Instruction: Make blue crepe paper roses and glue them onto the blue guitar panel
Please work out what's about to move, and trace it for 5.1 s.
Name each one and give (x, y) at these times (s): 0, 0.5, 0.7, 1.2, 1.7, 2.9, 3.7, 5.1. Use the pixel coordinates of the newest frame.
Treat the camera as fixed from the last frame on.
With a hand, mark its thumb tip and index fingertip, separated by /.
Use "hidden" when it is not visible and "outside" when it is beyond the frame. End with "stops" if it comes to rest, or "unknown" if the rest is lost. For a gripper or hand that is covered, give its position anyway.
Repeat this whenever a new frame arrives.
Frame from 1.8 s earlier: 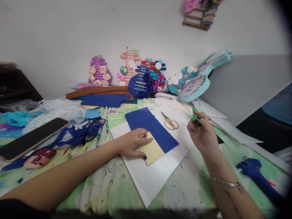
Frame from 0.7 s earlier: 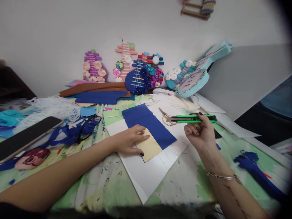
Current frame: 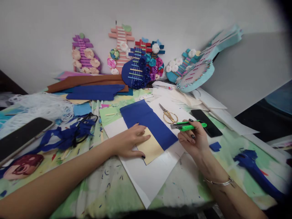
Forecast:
green and black utility knife: (189, 126) (176, 127) (174, 127) (176, 125) (179, 125) (168, 133) (165, 132) (164, 132)
left hand: (144, 157)/(152, 138) (145, 155)/(151, 138) (145, 154)/(151, 138) (145, 154)/(151, 137) (145, 152)/(152, 136) (156, 154)/(152, 140) stops
right hand: (188, 121)/(187, 125) (173, 124)/(175, 127) (171, 122)/(174, 128) (174, 122)/(170, 122) (162, 126)/(163, 118) (156, 130)/(153, 125) (153, 129)/(151, 124) (154, 130)/(151, 124)

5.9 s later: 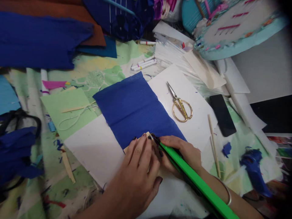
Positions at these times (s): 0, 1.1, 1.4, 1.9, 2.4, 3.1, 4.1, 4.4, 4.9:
green and black utility knife: (191, 175) (191, 176) (192, 177) (192, 178) (192, 179) (194, 182) (193, 185) (193, 180) (195, 179)
right hand: (162, 148)/(161, 145) (162, 150)/(162, 146) (163, 151)/(161, 147) (162, 152)/(161, 147) (163, 152)/(161, 147) (165, 153)/(164, 150) (166, 155)/(165, 152) (168, 156)/(166, 151) (167, 155)/(166, 150)

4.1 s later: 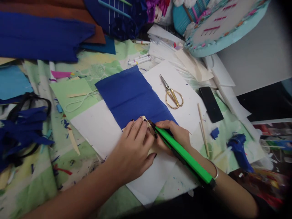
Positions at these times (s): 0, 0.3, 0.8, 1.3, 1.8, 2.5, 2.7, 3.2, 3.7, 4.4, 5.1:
green and black utility knife: (180, 151) (181, 149) (183, 149) (184, 153) (182, 153) (183, 155) (182, 156) (182, 157) (185, 160) (187, 162) (186, 164)
right hand: (159, 133)/(158, 128) (161, 134)/(159, 128) (160, 134)/(159, 128) (162, 135)/(159, 130) (162, 136)/(159, 131) (163, 138)/(160, 132) (163, 139)/(160, 133) (163, 140)/(160, 135) (164, 141)/(162, 136) (166, 143)/(164, 138) (166, 144)/(164, 139)

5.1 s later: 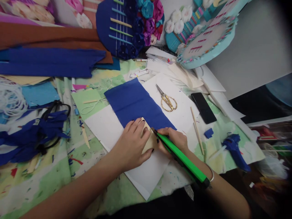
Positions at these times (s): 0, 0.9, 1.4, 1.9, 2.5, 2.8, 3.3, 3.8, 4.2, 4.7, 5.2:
green and black utility knife: (178, 155) (179, 155) (179, 157) (180, 158) (182, 160) (183, 161) (184, 161) (186, 163) (188, 165) (189, 166) (192, 169)
right hand: (161, 140)/(158, 135) (161, 140)/(159, 135) (162, 141)/(159, 136) (162, 141)/(159, 138) (164, 143)/(161, 138) (166, 143)/(162, 139) (167, 144)/(163, 140) (167, 144)/(164, 141) (169, 146)/(165, 143) (170, 148)/(167, 144) (172, 149)/(168, 146)

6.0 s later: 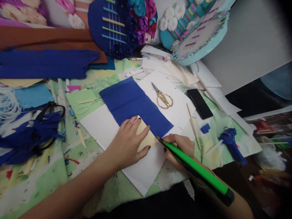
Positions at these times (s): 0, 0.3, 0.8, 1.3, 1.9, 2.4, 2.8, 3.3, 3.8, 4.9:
green and black utility knife: (191, 165) (192, 167) (193, 169) (196, 172) (193, 168) (195, 171) (195, 170) (198, 171) (170, 101) (145, 104)
left hand: (147, 145)/(150, 127) (147, 145)/(149, 127) (147, 145)/(149, 127) (147, 145)/(149, 127) (147, 145)/(150, 127) (147, 145)/(150, 127) (147, 145)/(149, 127) (147, 145)/(149, 127) (150, 146)/(149, 127) (149, 145)/(143, 124)
right hand: (170, 148)/(166, 145) (170, 148)/(167, 145) (173, 150)/(168, 147) (172, 151)/(169, 148) (171, 149)/(168, 147) (173, 150)/(169, 148) (171, 150)/(168, 148) (173, 152)/(169, 149) (153, 105)/(151, 99) (129, 112)/(135, 113)

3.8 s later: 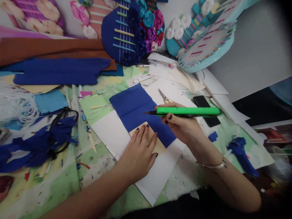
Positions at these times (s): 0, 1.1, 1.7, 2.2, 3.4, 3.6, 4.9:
green and black utility knife: (182, 111) (154, 112) (154, 112) (154, 113) (155, 112) (156, 112) (158, 111)
left hand: (157, 153)/(156, 134) (157, 153)/(151, 131) stops
right hand: (165, 115)/(162, 108) (139, 119)/(144, 120) (138, 119)/(145, 120) (137, 120)/(144, 121) (138, 120)/(145, 120) (140, 120)/(145, 120) (142, 120)/(147, 119)

